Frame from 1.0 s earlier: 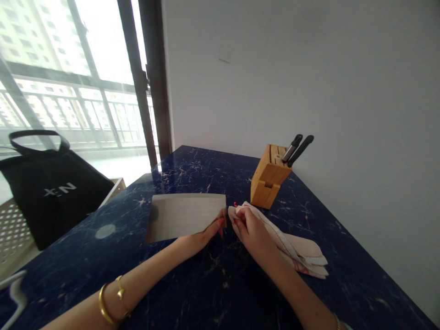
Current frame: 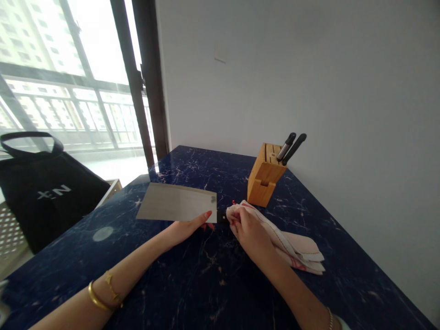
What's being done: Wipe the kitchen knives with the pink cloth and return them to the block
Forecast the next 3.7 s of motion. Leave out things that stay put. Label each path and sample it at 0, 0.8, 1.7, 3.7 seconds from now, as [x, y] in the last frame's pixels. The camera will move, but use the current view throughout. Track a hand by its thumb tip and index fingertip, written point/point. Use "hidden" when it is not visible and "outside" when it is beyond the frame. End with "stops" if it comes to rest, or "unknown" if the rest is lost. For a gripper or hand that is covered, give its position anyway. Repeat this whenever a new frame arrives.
pink cloth: [285, 240] [291, 242] [293, 243] hidden
right hand: [238, 222]/[233, 219] [243, 218]/[239, 216] [247, 216]/[243, 216] unknown

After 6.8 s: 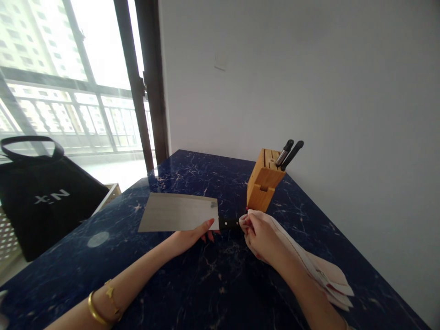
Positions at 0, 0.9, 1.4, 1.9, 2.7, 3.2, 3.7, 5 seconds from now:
pink cloth: [307, 260] [291, 257] [290, 256] [289, 255] [289, 255] [290, 256] [288, 256] [301, 263]
right hand: [250, 226]/[246, 226] [241, 226]/[237, 224] [238, 222]/[235, 221] [240, 223]/[237, 221] [239, 226]/[234, 224] [236, 225]/[231, 223] [235, 226]/[230, 224] [249, 222]/[243, 222]

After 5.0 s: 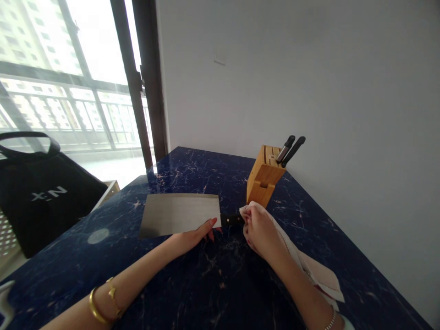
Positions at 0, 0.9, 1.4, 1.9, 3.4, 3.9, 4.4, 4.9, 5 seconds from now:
pink cloth: [301, 258] [305, 261] [300, 260] [294, 260] [290, 260] [293, 259] [295, 257] [298, 262] [298, 263]
right hand: [249, 218]/[243, 218] [255, 215]/[253, 216] unknown

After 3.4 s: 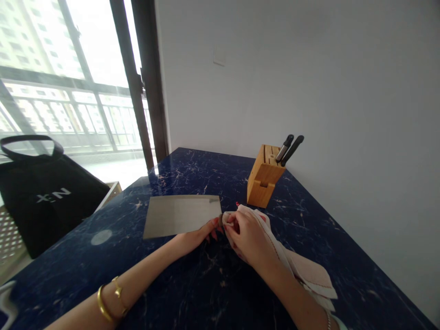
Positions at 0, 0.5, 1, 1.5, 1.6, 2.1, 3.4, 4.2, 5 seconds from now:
steel cleaver with black handle: [187, 215] [184, 210] [184, 208] [184, 209] [183, 208] [196, 207] [201, 185] [191, 191] [185, 196]
pink cloth: [290, 258] [293, 257] [296, 256] [298, 260] [298, 261] [297, 260] [285, 279] [301, 265] [299, 262]
left hand: [217, 218]/[221, 232] [215, 214]/[220, 231] [213, 212]/[219, 230] [215, 214]/[218, 236] [214, 214]/[218, 234] [221, 225]/[227, 234] [199, 199]/[204, 192] [196, 199]/[196, 197] [193, 202]/[190, 197]

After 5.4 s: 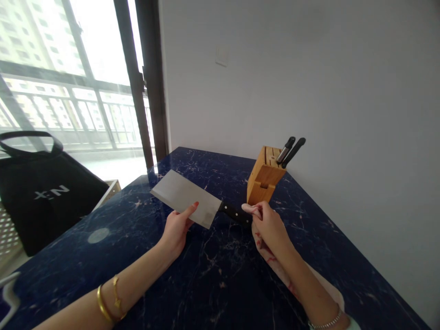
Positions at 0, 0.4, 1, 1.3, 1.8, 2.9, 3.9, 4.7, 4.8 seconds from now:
steel cleaver with black handle: [190, 199] [192, 200] [196, 203] [194, 201] [195, 201] stops
pink cloth: [283, 274] [288, 253] [289, 256] [287, 254] [288, 255] [291, 259] stops
left hand: [198, 204]/[195, 200] [203, 206]/[200, 202] [206, 209]/[203, 202] stops
right hand: [255, 212]/[254, 211] [237, 213]/[234, 205] [236, 212]/[229, 207] [232, 215]/[224, 210] [234, 215]/[226, 211] [241, 218]/[233, 217] [241, 215]/[232, 213] stops

